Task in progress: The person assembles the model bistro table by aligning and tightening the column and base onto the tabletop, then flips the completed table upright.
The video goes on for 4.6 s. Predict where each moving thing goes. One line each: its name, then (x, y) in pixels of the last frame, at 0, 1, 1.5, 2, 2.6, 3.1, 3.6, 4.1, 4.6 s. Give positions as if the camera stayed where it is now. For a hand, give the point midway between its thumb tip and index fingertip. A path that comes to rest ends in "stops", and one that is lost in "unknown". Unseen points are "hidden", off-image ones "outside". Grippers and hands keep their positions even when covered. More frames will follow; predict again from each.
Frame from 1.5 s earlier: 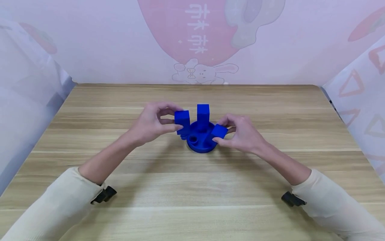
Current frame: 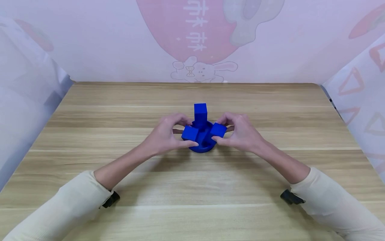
blue square table leg: (191, 137) (186, 130) (192, 128) (192, 127) (195, 135) (195, 135) (188, 134) stops
left hand: (187, 135) (183, 126) (185, 124) (186, 124) (189, 132) (190, 133) (184, 135) stops

